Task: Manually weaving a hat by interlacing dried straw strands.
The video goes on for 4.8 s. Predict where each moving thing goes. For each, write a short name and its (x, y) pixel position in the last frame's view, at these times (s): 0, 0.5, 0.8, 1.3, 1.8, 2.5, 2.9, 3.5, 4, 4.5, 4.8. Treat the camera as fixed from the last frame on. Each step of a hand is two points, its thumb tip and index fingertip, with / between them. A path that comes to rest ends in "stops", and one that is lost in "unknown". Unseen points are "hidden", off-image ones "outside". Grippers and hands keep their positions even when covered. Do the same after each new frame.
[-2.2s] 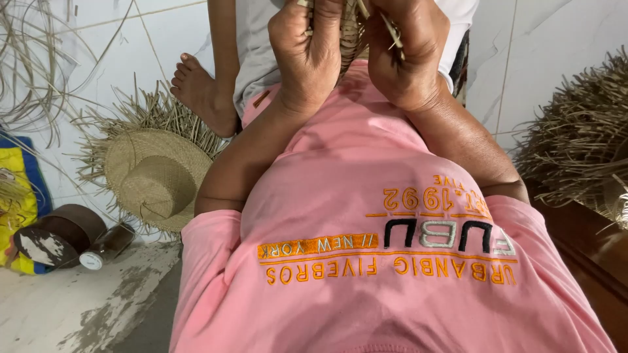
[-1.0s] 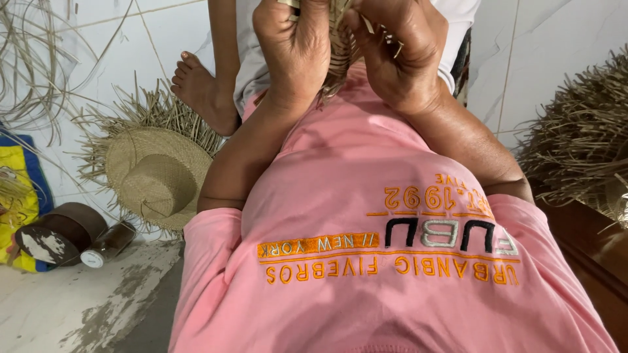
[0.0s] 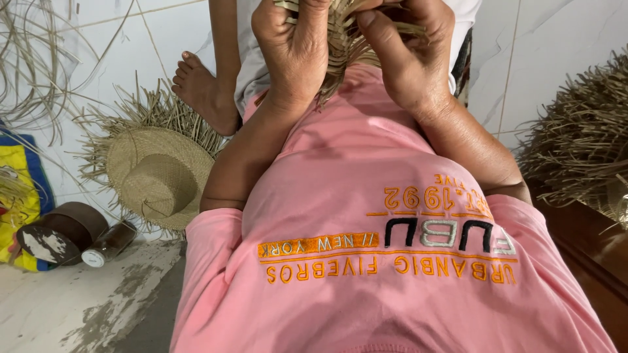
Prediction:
left hand: outside/(326, 4) outside/(331, 15) outside/(332, 14) outside/(329, 15) outside/(326, 17) outside/(339, 14) outside/(326, 31) outside/(310, 14) outside/(321, 3) outside/(326, 9) outside/(324, 13)
right hand: (366, 21)/(361, 9) (357, 10)/(363, 7) (367, 8)/(368, 3) outside/(371, 7) (364, 17)/(363, 4) (379, 2)/outside outside/(371, 4) (360, 25)/(356, 15) (348, 18)/(352, 13) (362, 11)/(356, 0) outside

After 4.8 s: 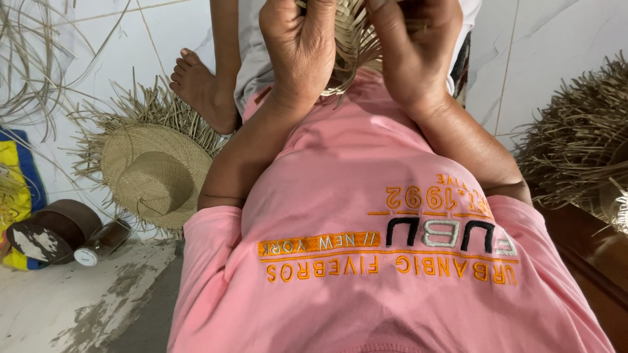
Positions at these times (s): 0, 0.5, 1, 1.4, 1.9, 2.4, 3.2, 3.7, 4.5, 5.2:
partly woven straw hat: (349, 31) (341, 34) (347, 30) (332, 8) (375, 9) (345, 25) (349, 34) (349, 33) (342, 37) (352, 36)
left hand: outside/(330, 11) outside/(328, 4) outside outside (365, 8)/(365, 0) outside/(325, 8) outside/(326, 19) outside/(332, 17) outside/(326, 24) outside/(336, 24)
right hand: outside (350, 28)/(362, 17) (364, 18)/(357, 2) outside (394, 8)/(409, 0) (372, 7)/(369, 15) (374, 15)/(369, 10) (373, 1)/(371, 12) (356, 20)/(361, 14) (378, 0)/(382, 32)

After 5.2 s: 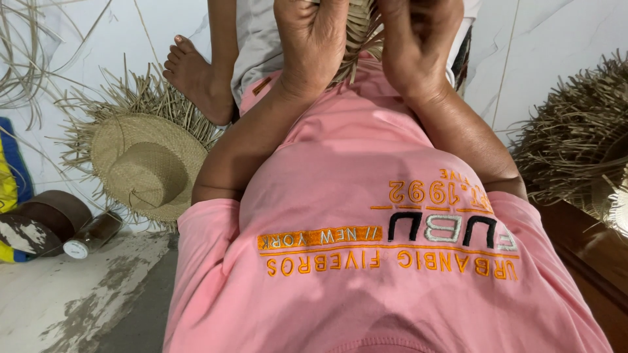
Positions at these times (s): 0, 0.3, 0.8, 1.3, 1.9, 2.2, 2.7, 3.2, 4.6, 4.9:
partly woven straw hat: (358, 24) (356, 24) (345, 22) (353, 23) outside outside outside outside stops
right hand: outside/(388, 21) outside/(391, 8) outside/(389, 2) (379, 13)/(373, 5) (383, 10)/outside (393, 10)/(402, 4) (389, 6)/outside outside (387, 8)/outside outside

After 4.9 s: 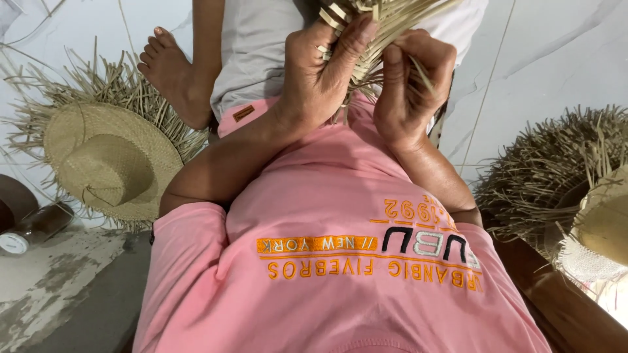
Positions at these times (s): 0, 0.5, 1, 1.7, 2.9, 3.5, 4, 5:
partly woven straw hat: (379, 31) (372, 32) (371, 33) (375, 12) (387, 26) (379, 30) (373, 28) (374, 27)
left hand: (370, 35)/(371, 28) (359, 27)/(363, 48) (362, 22)/(369, 31) (373, 38)/(372, 33) (377, 83)/(383, 45) (377, 64)/(367, 42) (362, 38)/(363, 50) (369, 26)/(372, 24)
right hand: (391, 49)/(401, 45) (383, 62)/(384, 58) (386, 49)/(387, 45) (387, 40)/(387, 37) (423, 28)/(420, 15) (394, 67)/(396, 51) (408, 42)/(405, 32) (377, 46)/(387, 45)

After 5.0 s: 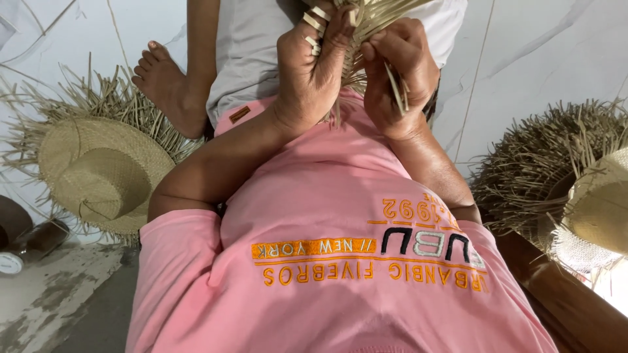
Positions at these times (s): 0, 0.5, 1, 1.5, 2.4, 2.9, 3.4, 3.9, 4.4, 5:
partly woven straw hat: (361, 24) (372, 20) (368, 15) (367, 15) (368, 22) (371, 17) (364, 21) (376, 11) (384, 10) (377, 20)
left hand: (356, 24)/(359, 22) (364, 27)/(366, 27) (364, 33)/(364, 13) (355, 25)/(363, 20) (360, 35)/(363, 29) (371, 42)/(362, 37) (357, 8)/(365, 11) (367, 23)/(370, 24) (375, 31)/(373, 30) (366, 33)/(371, 32)
right hand: (365, 44)/(374, 42) (377, 40)/(386, 40) (379, 46)/(392, 44) (373, 51)/(380, 47) (393, 39)/(401, 34) (394, 37)/(402, 35) (378, 56)/(374, 45) (372, 48)/(381, 50) (388, 48)/(394, 46) (392, 40)/(403, 27)

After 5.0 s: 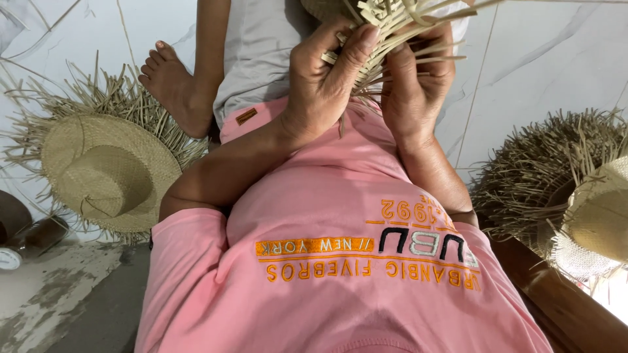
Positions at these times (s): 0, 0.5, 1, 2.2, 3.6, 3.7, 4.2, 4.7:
partly woven straw hat: (383, 27) (377, 27) (377, 28) (370, 37) (380, 35) (379, 35) (373, 35) (378, 31)
left hand: (373, 40)/(377, 39) (371, 39)/(375, 34) (371, 41)/(375, 35) (368, 15)/(373, 26) (374, 32)/(376, 18) (373, 31)/(378, 21) (367, 28)/(368, 38) (374, 32)/(375, 35)
right hand: (396, 47)/(407, 35) (381, 61)/(399, 51) (394, 52)/(398, 49) (386, 64)/(384, 59) (404, 48)/(404, 40) (402, 42)/(404, 42) (393, 55)/(398, 52) (380, 67)/(388, 61)

